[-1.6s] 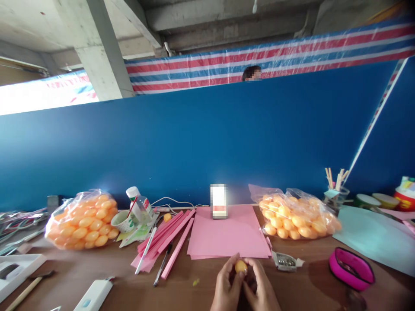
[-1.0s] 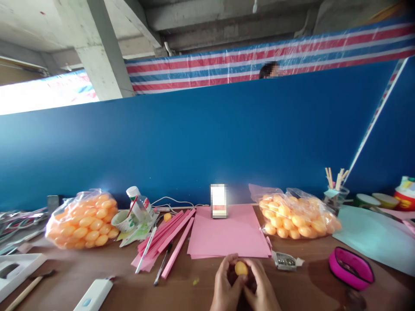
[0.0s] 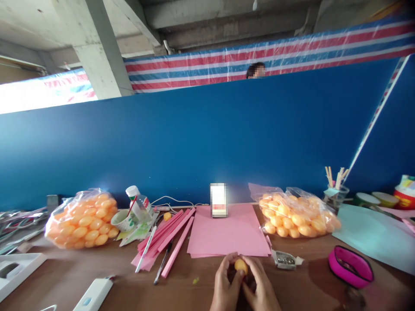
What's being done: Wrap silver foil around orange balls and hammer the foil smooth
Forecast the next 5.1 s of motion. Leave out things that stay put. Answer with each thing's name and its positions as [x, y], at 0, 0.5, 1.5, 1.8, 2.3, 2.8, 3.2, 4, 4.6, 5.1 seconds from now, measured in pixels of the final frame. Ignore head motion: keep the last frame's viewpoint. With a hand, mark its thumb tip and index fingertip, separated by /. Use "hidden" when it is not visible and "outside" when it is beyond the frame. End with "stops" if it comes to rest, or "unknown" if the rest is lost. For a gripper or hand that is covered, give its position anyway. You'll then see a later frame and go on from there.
left hand: [242, 271]/[239, 254] [248, 277]/[238, 252] [247, 276]/[236, 251] [243, 271]/[236, 252] [243, 271]/[240, 253] [244, 271]/[242, 256] [249, 278]/[239, 254] [246, 273]/[239, 253] [247, 274]/[244, 257] [244, 270]/[241, 254]

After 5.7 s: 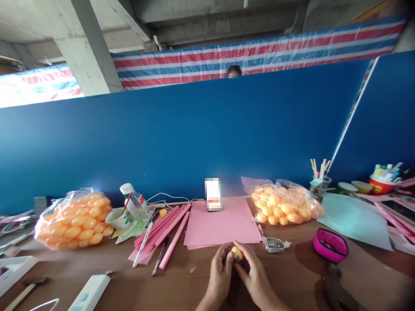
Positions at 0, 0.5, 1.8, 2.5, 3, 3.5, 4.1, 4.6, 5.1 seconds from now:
claw hammer with wooden handle: [340, 294] [340, 294] [340, 294] [340, 294] [340, 294] outside outside outside outside
left hand: [233, 252]/[236, 244] [236, 255]/[234, 243] [238, 258]/[235, 243] [238, 256]/[234, 239] [238, 256]/[233, 240] [240, 260]/[233, 242] [244, 265]/[240, 248] [246, 269]/[242, 250] [248, 272]/[243, 253]

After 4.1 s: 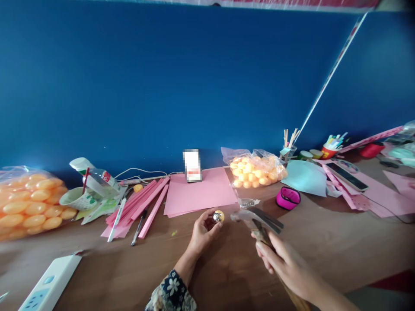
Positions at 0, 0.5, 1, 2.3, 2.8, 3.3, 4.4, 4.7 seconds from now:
claw hammer with wooden handle: [274, 255] [256, 258] [258, 259] [257, 255] [257, 258] [260, 263] [337, 257] [331, 246]
right hand: [261, 244]/[252, 235] [247, 243]/[243, 234] [248, 242]/[243, 234] [244, 240]/[240, 225] [244, 241]/[240, 230] [245, 245]/[242, 234] [291, 237]/[282, 225] [296, 234]/[284, 224]

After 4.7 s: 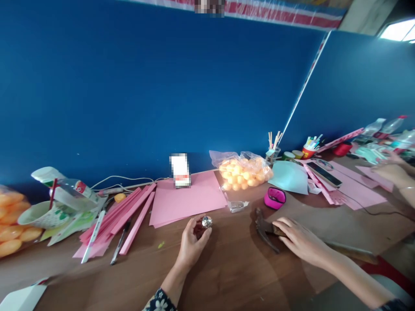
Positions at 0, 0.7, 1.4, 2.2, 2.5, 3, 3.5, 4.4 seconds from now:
orange ball with silver foil: [206, 222] [206, 221] [206, 223] [207, 222] [206, 222] [199, 219] [198, 218] [202, 217]
left hand: [210, 228]/[206, 215] [209, 228]/[206, 215] [209, 228]/[206, 215] [210, 228]/[206, 215] [209, 228]/[204, 212] [203, 224]/[199, 212] [201, 223]/[196, 209] [203, 224]/[199, 211]
right hand: [283, 234]/[272, 224] [237, 204]/[238, 208] [237, 203]/[238, 207] [241, 202]/[241, 204] [238, 203]/[239, 204] [209, 219]/[210, 221] [212, 216]/[212, 218] [208, 220]/[208, 221]

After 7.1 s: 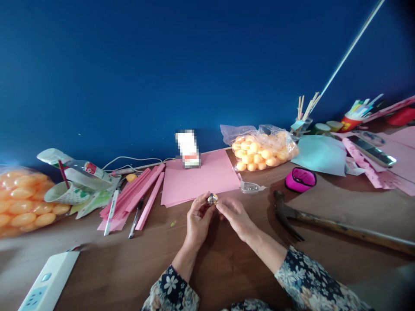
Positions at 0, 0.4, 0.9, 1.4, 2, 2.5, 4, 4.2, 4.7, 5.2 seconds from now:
right hand: [218, 204]/[218, 209] [218, 204]/[217, 208] [217, 203]/[218, 208] [218, 204]/[217, 208] [218, 203]/[218, 208] [218, 203]/[214, 198] stops

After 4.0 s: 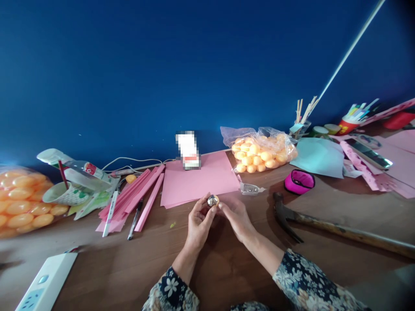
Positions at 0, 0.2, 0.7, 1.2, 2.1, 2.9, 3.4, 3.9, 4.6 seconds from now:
orange ball with silver foil: [213, 200] [212, 202] [213, 204] [213, 204] [214, 204] [208, 211] [208, 216] [213, 210] [213, 207]
left hand: [214, 208]/[209, 193] [212, 206]/[208, 195] [211, 206]/[210, 195] [208, 205]/[210, 195] [207, 204]/[211, 201] [198, 203]/[211, 200] [195, 206]/[211, 207] [207, 205]/[212, 200] [209, 206]/[209, 196]
right hand: [219, 202]/[215, 199] [219, 204]/[215, 200] [217, 206]/[216, 201] [215, 211]/[215, 201] [220, 204]/[216, 207] [216, 216]/[210, 207] [209, 224]/[209, 205] [215, 215]/[214, 199] [217, 212]/[217, 195]

